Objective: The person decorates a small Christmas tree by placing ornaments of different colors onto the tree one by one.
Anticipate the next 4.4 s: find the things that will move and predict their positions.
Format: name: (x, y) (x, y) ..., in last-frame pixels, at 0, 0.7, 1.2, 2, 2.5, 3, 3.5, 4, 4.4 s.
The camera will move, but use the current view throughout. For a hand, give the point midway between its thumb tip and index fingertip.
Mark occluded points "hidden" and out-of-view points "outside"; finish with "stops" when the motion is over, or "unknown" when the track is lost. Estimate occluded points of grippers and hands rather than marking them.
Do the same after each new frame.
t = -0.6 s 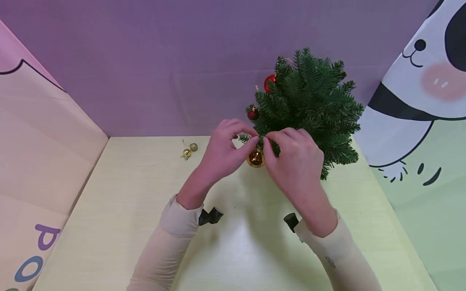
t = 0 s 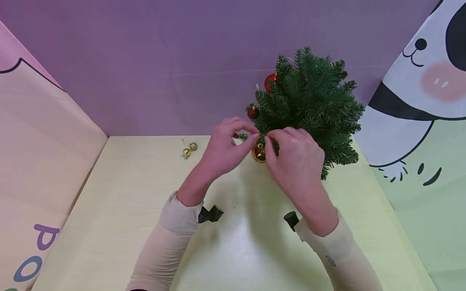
large shiny copper-gold bauble: (260, 152) (254, 160) (258, 161) stops
left hand: (251, 136) (251, 139) (251, 139) (246, 145) (240, 149) (234, 158) (224, 166) (212, 175) (196, 174)
right hand: (261, 137) (259, 143) (261, 141) (316, 133) (338, 125) (350, 110) (350, 94) (337, 97) (326, 108)

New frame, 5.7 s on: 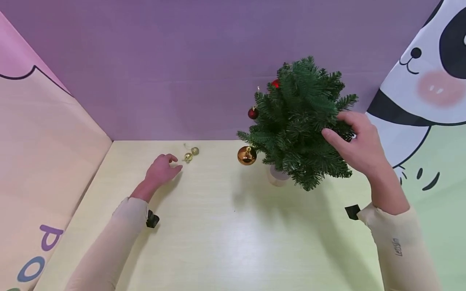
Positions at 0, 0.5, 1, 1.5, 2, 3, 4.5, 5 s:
small shiny gold bauble: (188, 157) (188, 157) (189, 157) (185, 159) (184, 159) (180, 161) (204, 166) (213, 170)
left hand: (175, 164) (183, 158) (185, 158) (181, 160) (180, 163) (176, 165) (198, 167) (207, 171)

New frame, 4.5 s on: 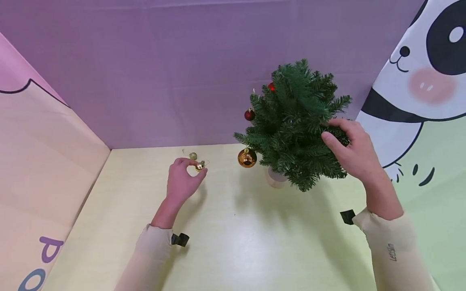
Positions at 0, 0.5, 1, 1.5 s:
small shiny gold bauble: (199, 167) (207, 170) (212, 179) (222, 187)
left hand: (197, 168) (205, 172) (211, 181) (221, 188)

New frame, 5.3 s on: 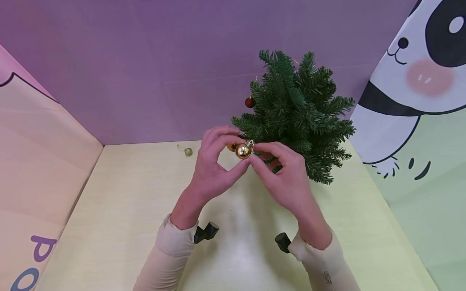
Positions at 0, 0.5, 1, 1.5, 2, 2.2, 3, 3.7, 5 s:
small shiny gold bauble: (243, 151) (243, 154) (242, 156) (240, 157) (242, 160) (242, 160) (251, 162) (250, 164) (249, 151)
left hand: (241, 152) (242, 155) (240, 157) (237, 158) (239, 161) (240, 161) (242, 152) (244, 150) (244, 140)
right hand: (244, 153) (247, 154) (245, 155) (253, 149) (249, 154) (249, 149) (246, 149) (246, 147) (255, 140)

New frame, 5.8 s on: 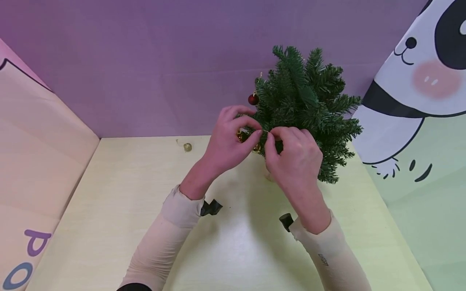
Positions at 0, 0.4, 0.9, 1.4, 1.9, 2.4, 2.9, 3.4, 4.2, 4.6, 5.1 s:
left hand: (253, 133) (254, 132) (254, 133) (254, 136) (252, 137) (251, 138) (249, 140) (249, 141) (235, 136) (224, 139) (219, 143)
right hand: (265, 133) (265, 133) (264, 134) (263, 135) (265, 134) (285, 134) (324, 120) (336, 104) (324, 113) (333, 103) (325, 111)

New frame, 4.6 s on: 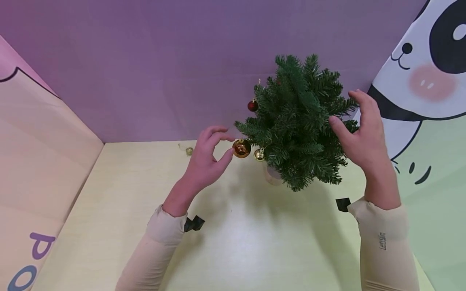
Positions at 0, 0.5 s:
right hand: (332, 106) (324, 113)

